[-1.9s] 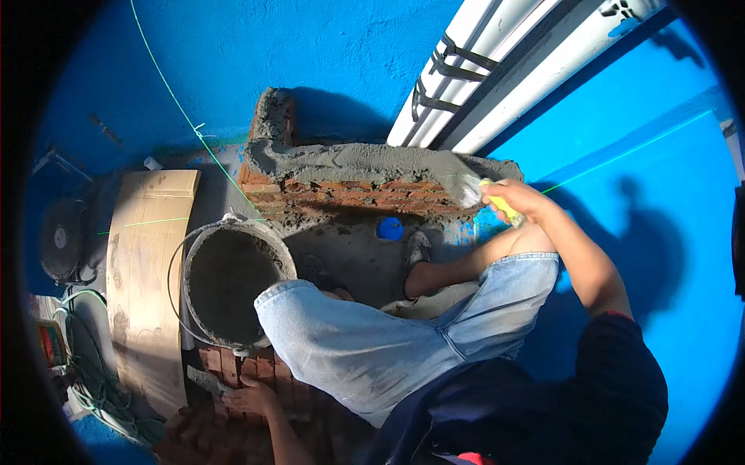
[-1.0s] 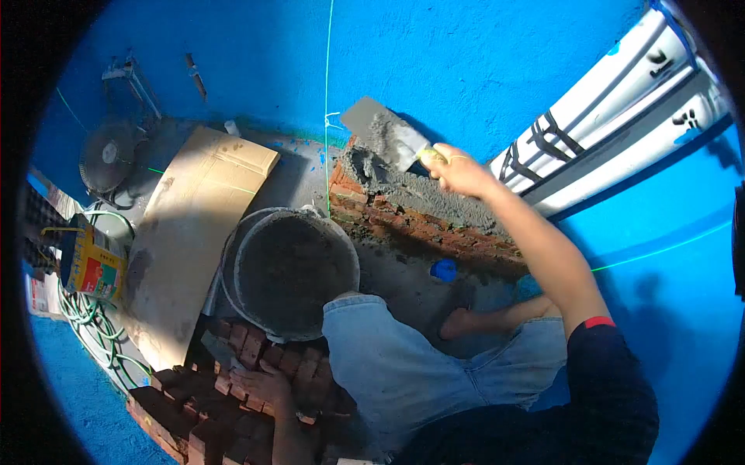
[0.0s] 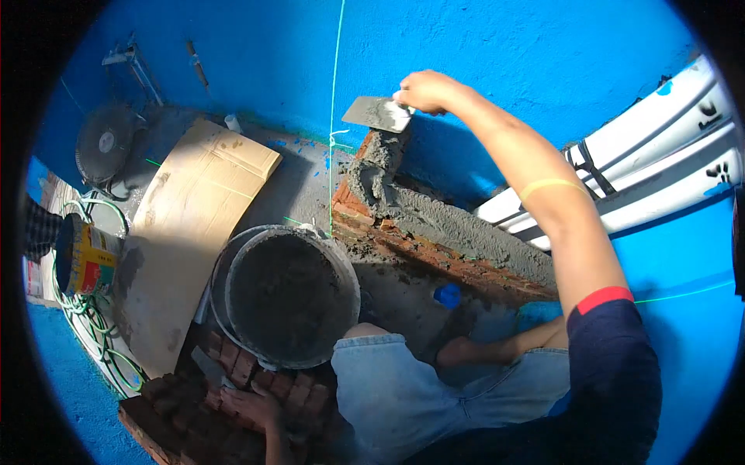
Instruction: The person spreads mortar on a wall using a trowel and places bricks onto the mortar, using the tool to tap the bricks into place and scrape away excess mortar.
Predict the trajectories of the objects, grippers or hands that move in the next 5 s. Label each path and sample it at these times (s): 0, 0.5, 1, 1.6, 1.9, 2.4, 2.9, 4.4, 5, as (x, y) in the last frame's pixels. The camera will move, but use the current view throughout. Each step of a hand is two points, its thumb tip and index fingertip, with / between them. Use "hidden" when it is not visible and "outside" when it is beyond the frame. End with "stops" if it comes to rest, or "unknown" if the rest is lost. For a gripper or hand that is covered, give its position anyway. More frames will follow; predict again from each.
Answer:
green-handled mortar trowel: (389, 113) (416, 128) (418, 176) (434, 153) (420, 210) (404, 100) (388, 152) (420, 197) (426, 212)
right hand: (400, 98)/(413, 100) (441, 115)/(443, 125) (435, 157)/(439, 172) (451, 159)/(454, 156) (451, 194)/(449, 198) (429, 113)/(425, 106) (435, 163)/(426, 160) (440, 177)/(431, 194) (452, 200)/(441, 215)

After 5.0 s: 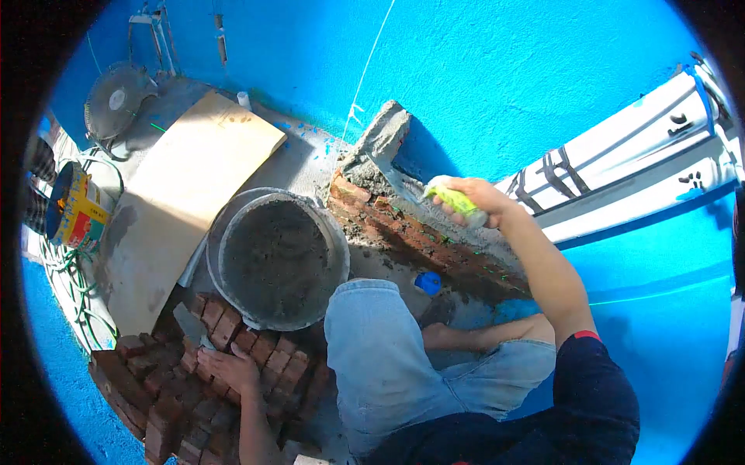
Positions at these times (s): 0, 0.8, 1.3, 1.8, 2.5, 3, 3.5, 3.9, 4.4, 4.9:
green-handled mortar trowel: (421, 194) (447, 211) (451, 210) (458, 225) (331, 259) stops
long metal brick cleaver: (196, 331) (196, 331) (196, 331) (196, 331) (206, 327) (209, 326) (314, 381) (521, 273) (538, 295) (533, 285)
left hand: (231, 344)/(204, 346) (232, 339)/(204, 343) (233, 339)/(205, 342) (233, 342)/(206, 348) (226, 341)/(212, 338) (215, 339)/(207, 340) (291, 344)/(291, 326) (291, 371)/(259, 356) (313, 390)/(295, 376) (319, 386)/(290, 361)
right hand: (447, 180)/(436, 193) (463, 217)/(478, 237) (469, 221)/(479, 234) (496, 239)/(498, 246) (411, 366)/(405, 350) (412, 431)/(404, 422) (367, 412)/(353, 388) (512, 332)/(502, 337) (537, 339)/(533, 352) (531, 336)/(530, 347)

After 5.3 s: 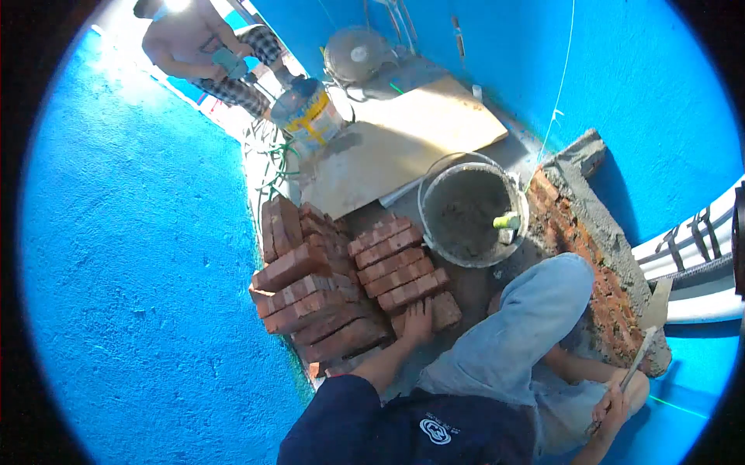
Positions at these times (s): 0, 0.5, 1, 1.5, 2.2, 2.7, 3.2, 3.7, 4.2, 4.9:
long metal brick cleaver: (651, 329) (681, 375) (613, 352) (612, 349) (627, 374) (647, 371) (663, 340) (657, 201) (600, 171) (584, 170)
red clay brick: (428, 316) (430, 313) (529, 190) (586, 182) (575, 183) (579, 180) (577, 179) stops
left hand: (431, 332)/(427, 298) (426, 333)/(415, 297) (495, 234)/(510, 158) (566, 181)/(601, 168) (566, 193)/(593, 174) (576, 193)/(595, 177) (575, 187)/(586, 170) (583, 200)/(576, 175) (585, 206)/(578, 186) (583, 212)/(577, 192)
right hand: (621, 386)/(614, 389) (631, 422)/(623, 424) (580, 380)/(578, 386) (550, 349)/(550, 356) (542, 347)/(543, 354) (552, 355)/(553, 362) (629, 380)/(628, 383) (654, 281)/(659, 264) (619, 228)/(620, 214) (605, 219)/(607, 207)

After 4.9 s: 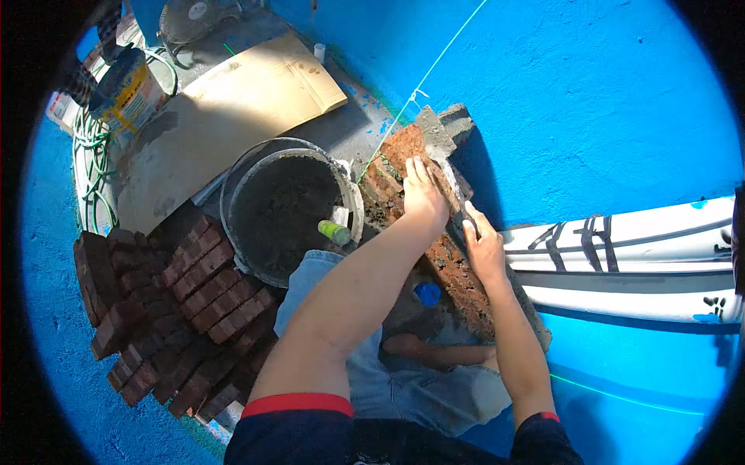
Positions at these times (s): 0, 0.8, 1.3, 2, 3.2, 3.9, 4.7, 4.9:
long metal brick cleaver: (442, 158) (439, 156) (471, 173) (455, 181) (448, 252) (402, 201) (501, 251) (529, 255)
left hand: (436, 207)/(429, 181) (425, 205)/(421, 172) (397, 202)/(419, 172) (393, 207)/(417, 172) (458, 361)/(456, 353) (451, 368)/(460, 356) (426, 375)/(424, 370) (409, 371)/(409, 367)
right hand: (468, 222)/(470, 206) (467, 218)/(468, 202) (490, 247)/(493, 228) (483, 249)/(483, 234) (489, 293)/(504, 305) (440, 246)/(452, 252) (494, 307)/(473, 325) (513, 313)/(492, 324)

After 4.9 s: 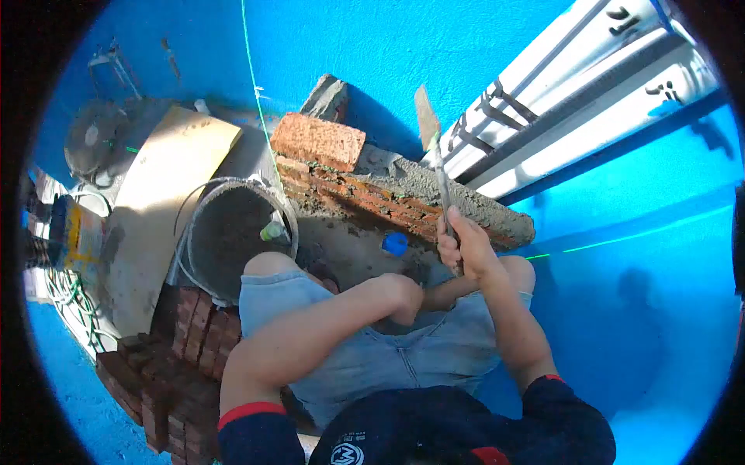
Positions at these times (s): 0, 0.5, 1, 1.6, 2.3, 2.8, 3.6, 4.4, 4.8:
long metal brick cleaver: (435, 151) (377, 198) (364, 167) (465, 194) (456, 199) (466, 210) (478, 210) (525, 226) (520, 221)
red clay brick: (237, 347) (237, 347) (237, 347) (237, 347) (237, 347) (260, 354) (203, 364) (427, 177) (412, 171)
left hand: (401, 316)/(403, 313) (392, 354)/(395, 349) (394, 353)/(399, 348) (293, 404)/(294, 404) (259, 367)/(234, 353) (265, 360)/(253, 346) (165, 385)/(178, 340) (419, 193)/(451, 162) (407, 183)/(435, 157)
right hand: (455, 209)/(444, 231) (362, 218)/(362, 232) (325, 193)/(320, 212) (465, 245)/(465, 262) (460, 248)/(460, 265) (465, 258)/(467, 278) (466, 261)/(466, 283) (497, 278)/(492, 299) (498, 271)/(493, 290)

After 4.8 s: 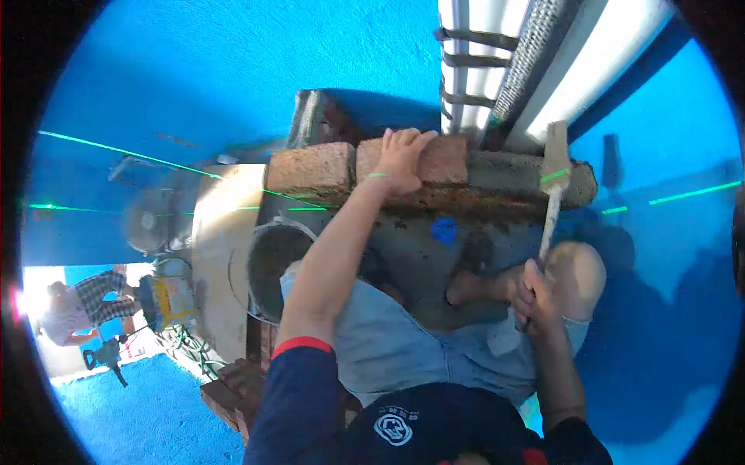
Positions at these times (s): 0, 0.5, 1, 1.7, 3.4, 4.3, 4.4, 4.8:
long metal brick cleaver: (555, 188) (539, 195) (498, 185) (441, 142) (444, 188) (403, 205) (387, 206) (409, 199)
left hand: (415, 175)/(435, 133) (406, 178)/(428, 134) (417, 203)/(406, 158) (402, 207)/(404, 163) (463, 336)/(463, 319) (469, 332)/(478, 309) (470, 332)/(478, 307) (467, 318)/(470, 301)
right hand: (533, 262)/(530, 286) (521, 267)/(524, 289) (505, 267)/(508, 272) (475, 212)/(474, 187) (488, 239)/(498, 228) (457, 213)/(470, 207) (442, 213)/(455, 203) (475, 218)/(488, 206)

